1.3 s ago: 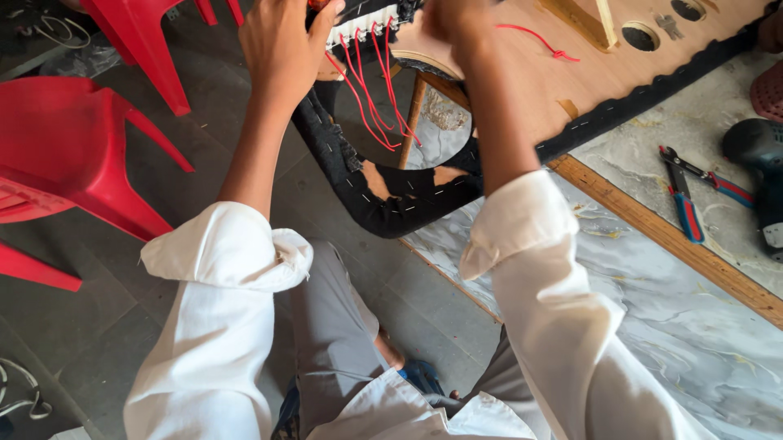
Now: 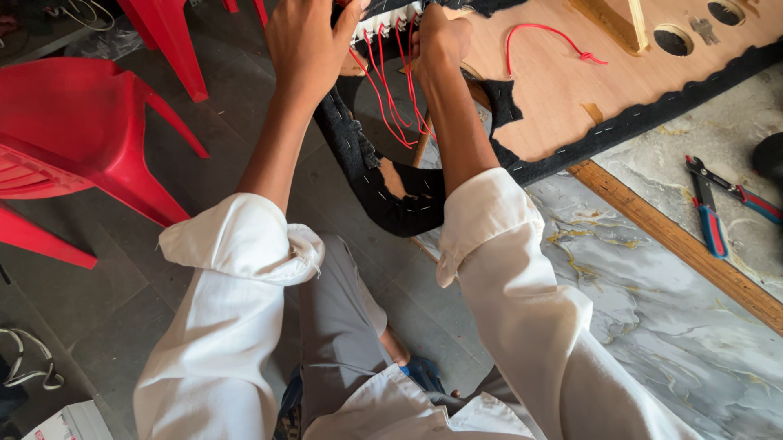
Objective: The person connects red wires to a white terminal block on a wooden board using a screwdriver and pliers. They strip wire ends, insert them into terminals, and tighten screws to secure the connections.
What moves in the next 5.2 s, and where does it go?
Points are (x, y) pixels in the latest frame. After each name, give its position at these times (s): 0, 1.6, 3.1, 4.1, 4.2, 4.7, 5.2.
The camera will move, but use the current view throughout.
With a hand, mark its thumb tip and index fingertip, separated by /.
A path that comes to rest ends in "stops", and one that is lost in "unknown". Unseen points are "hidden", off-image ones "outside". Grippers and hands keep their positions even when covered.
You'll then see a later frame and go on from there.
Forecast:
red and blue handled pliers: (717, 199) (717, 199) (717, 199) (717, 199) (717, 199) (710, 193) (535, 119)
left hand: (358, 1)/outside (353, 8)/(338, 1) outside/(347, 11) outside outside outside outside

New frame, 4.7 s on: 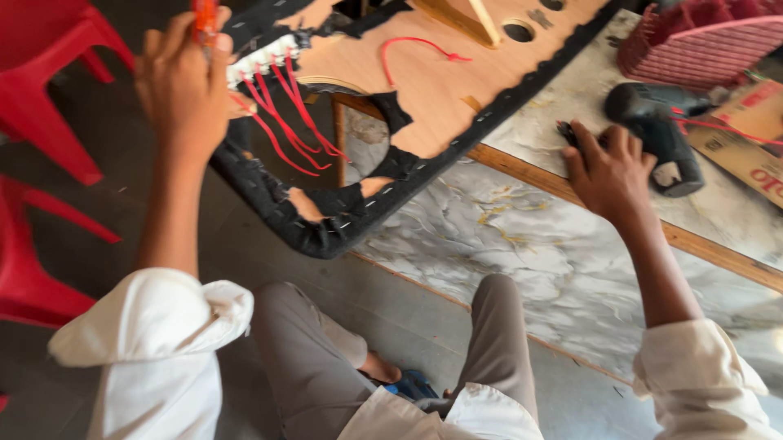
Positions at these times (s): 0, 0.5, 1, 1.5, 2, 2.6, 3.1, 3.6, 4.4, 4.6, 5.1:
red and blue handled pliers: (573, 137) (410, 113) (347, 80) (342, 83) (342, 85) (344, 88) (340, 93) (343, 94) (343, 102) (341, 100) (355, 97)
orange-handled screwdriver: (206, 21) (212, 12) (220, 35) (221, 35) (225, 35) (227, 36) (227, 39) (204, 40) (211, 35) stops
left hand: (222, 42)/(225, 16) (228, 41)/(226, 13) (230, 44)/(223, 34) (229, 44)/(225, 35) (230, 42)/(226, 34) (232, 41)/(229, 37) (231, 40)/(230, 48) (213, 35)/(218, 42) stops
right hand: (565, 156)/(574, 127) (399, 87)/(397, 105) (325, 66)/(341, 90) (324, 66)/(336, 83) (323, 68)/(338, 87) (326, 68)/(339, 86) (329, 73)/(334, 87) (331, 72)/(338, 85) (329, 75)/(337, 98) (326, 75)/(333, 94) (342, 59)/(348, 68)

